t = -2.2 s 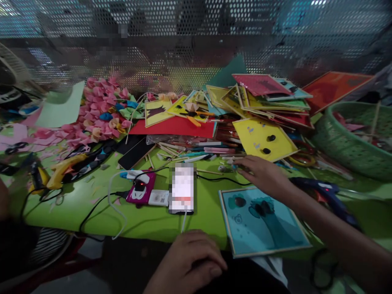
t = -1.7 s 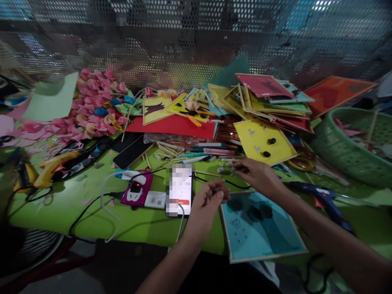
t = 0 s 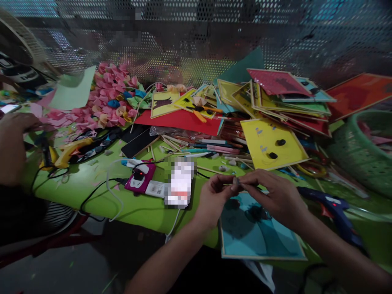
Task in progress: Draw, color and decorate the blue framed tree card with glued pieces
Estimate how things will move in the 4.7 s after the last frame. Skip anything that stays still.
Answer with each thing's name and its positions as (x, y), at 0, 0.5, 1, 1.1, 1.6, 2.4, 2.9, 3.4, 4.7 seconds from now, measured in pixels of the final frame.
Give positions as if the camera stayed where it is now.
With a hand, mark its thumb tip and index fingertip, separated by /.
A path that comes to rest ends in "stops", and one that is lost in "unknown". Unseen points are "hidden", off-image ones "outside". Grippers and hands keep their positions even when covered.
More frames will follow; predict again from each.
left hand: (243, 185)/(234, 181) (241, 184)/(232, 180) (241, 186)/(231, 181) (242, 186)/(232, 181) (245, 186)/(234, 182) (245, 189)/(231, 182) (235, 182)/(231, 178) (238, 183)/(234, 178) (238, 185)/(233, 178)

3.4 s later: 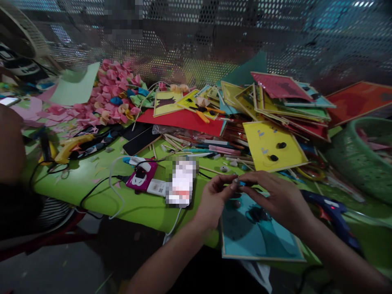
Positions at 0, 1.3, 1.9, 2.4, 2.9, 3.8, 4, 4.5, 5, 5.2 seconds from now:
right hand: (245, 185)/(240, 182) (243, 185)/(241, 185) (241, 184)/(241, 187) (242, 183)/(241, 186) (243, 185)/(242, 188) (242, 184)/(241, 186) (240, 181)/(243, 185) (241, 181)/(241, 183) (243, 185)/(240, 188) (243, 186)/(242, 191)

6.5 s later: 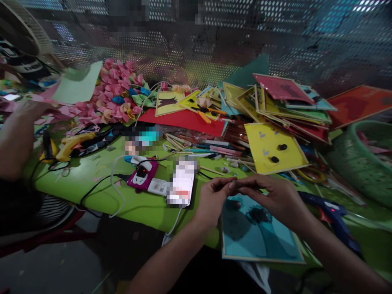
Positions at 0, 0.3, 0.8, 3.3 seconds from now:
dark blue hot glue gun: (327, 207) (327, 207) (327, 207) (334, 211)
left hand: (241, 183)/(236, 181) (240, 182)/(236, 181) (240, 181)/(236, 180) (237, 190)/(228, 180)
right hand: (242, 187)/(235, 184) (243, 186)/(236, 188) (243, 184)/(241, 188) (320, 216)/(336, 206)

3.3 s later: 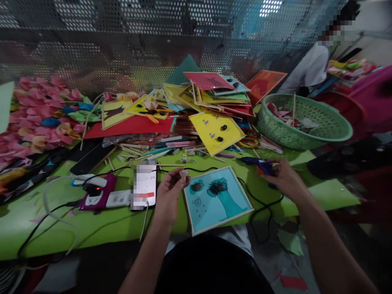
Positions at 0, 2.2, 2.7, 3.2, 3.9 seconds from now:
small grey pebble: (184, 174) (189, 183) stops
dark blue hot glue gun: (265, 166) (230, 182) (226, 182) stops
left hand: (186, 176)/(182, 170) (192, 185)/(190, 178) stops
right hand: (258, 173)/(267, 162) (228, 194)/(227, 186) (224, 192)/(224, 184) (224, 190)/(225, 183) (222, 190)/(224, 183)

